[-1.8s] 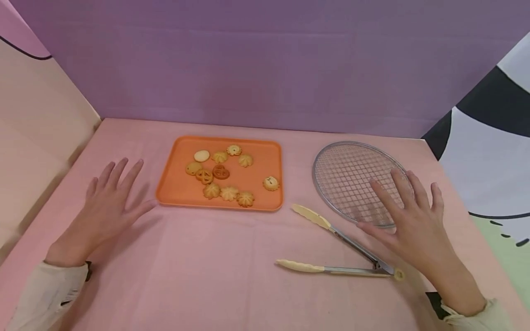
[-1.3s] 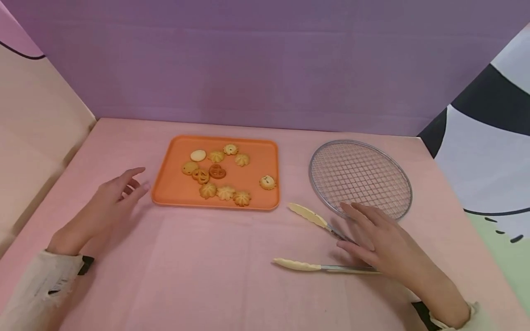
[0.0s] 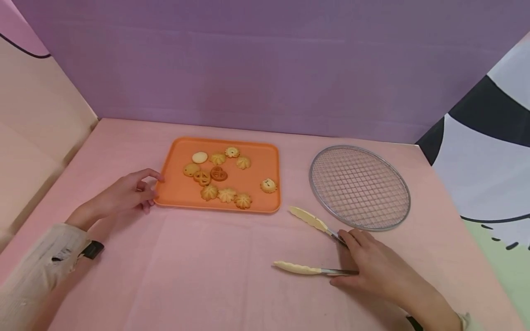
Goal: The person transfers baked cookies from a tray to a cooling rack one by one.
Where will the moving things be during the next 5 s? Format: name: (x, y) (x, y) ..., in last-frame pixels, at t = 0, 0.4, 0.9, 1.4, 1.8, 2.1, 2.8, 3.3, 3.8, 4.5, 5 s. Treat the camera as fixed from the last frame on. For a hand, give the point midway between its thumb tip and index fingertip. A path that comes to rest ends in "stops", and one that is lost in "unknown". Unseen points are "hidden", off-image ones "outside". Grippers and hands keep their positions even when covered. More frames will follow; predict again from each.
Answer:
metal tongs with cream tips: (330, 272) (330, 270) (324, 249) (316, 221) (310, 212) (308, 200) (307, 198) (303, 194) (301, 193) (302, 192) (305, 190)
right hand: (342, 253) (344, 254) (341, 233) (337, 207) (331, 198) (327, 190) (324, 188) (319, 190) (318, 192) (319, 192) (323, 189)

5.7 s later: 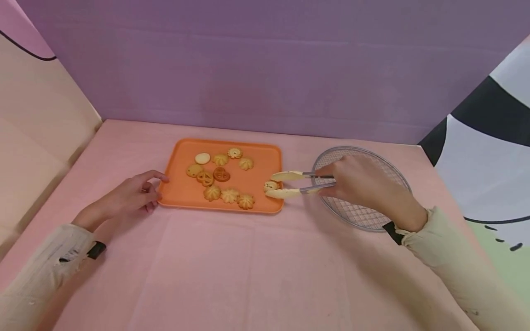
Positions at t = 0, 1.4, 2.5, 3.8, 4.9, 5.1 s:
metal tongs with cream tips: (308, 189) (339, 182) (372, 171) (367, 174) (319, 187) (310, 187)
pale round cookie with dark specks: (272, 187) (301, 169) (340, 155) stops
right hand: (326, 187) (358, 180) (389, 174) (384, 175) (340, 180) (332, 179)

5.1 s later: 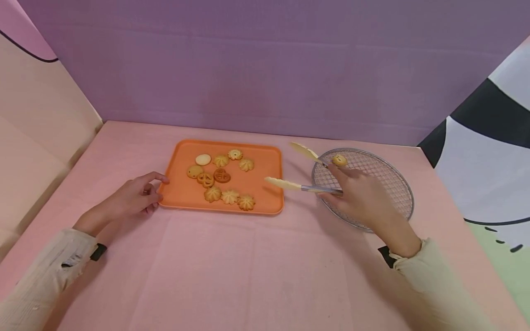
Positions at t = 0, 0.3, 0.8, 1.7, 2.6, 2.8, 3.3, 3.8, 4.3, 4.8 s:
metal tongs with cream tips: (310, 188) (298, 192) (283, 189) (279, 184) (275, 177) (276, 177) (277, 177) (278, 176) (283, 178) (289, 181)
right hand: (332, 181) (319, 184) (302, 181) (297, 179) (294, 175) (294, 175) (294, 175) (295, 175) (299, 176) (306, 179)

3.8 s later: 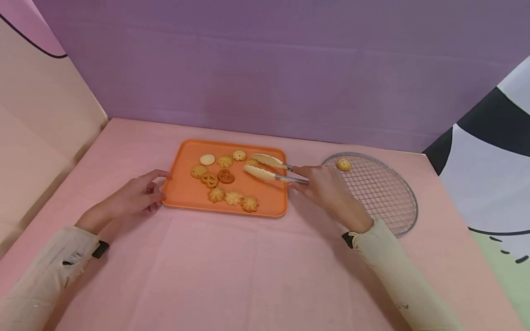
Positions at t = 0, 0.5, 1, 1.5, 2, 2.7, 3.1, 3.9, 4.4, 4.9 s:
metal tongs with cream tips: (282, 178) (287, 180) (293, 184) (307, 186) (323, 190) (350, 189) (362, 187) (386, 184) (392, 184) (392, 185)
golden flower-shaped cookie: (253, 164) (255, 163) (259, 166) (274, 166) (289, 167) (317, 164) (331, 162) (357, 160) (364, 162) (364, 163)
right hand: (300, 178) (304, 179) (310, 182) (324, 186) (341, 189) (367, 190) (379, 188) (401, 188) (407, 189) (409, 190)

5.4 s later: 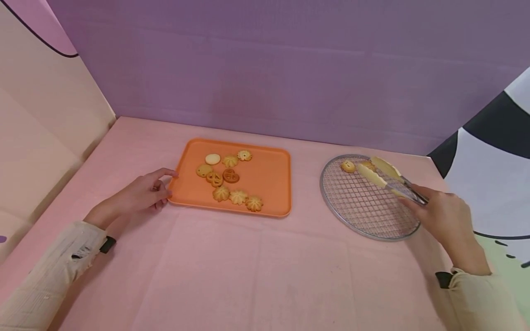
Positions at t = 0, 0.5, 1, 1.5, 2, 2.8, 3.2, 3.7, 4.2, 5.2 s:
metal tongs with cream tips: (393, 189) (384, 188) (366, 187) (344, 194) (318, 205) (292, 213) stops
right hand: (409, 192) (404, 190) (387, 187) (366, 190) (341, 196) (313, 202) (313, 202) (311, 203) (309, 206) (310, 209)

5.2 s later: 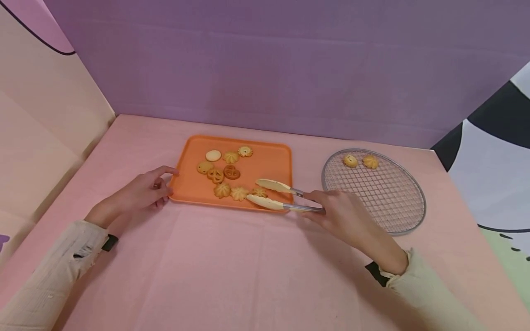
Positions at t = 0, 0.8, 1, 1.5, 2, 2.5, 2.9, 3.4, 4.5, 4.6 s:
metal tongs with cream tips: (292, 208) (295, 207) (297, 205) (300, 204) (299, 206) (304, 204) (321, 201) (348, 197) (401, 190) (404, 191)
golden flower-shaped cookie: (258, 192) (263, 190) (265, 189) (267, 185) (266, 189) (269, 185) (287, 178) (315, 171) (378, 165) (380, 166)
right hand: (312, 205) (314, 204) (317, 203) (320, 202) (319, 206) (325, 204) (338, 201) (368, 201) (419, 197) (421, 198)

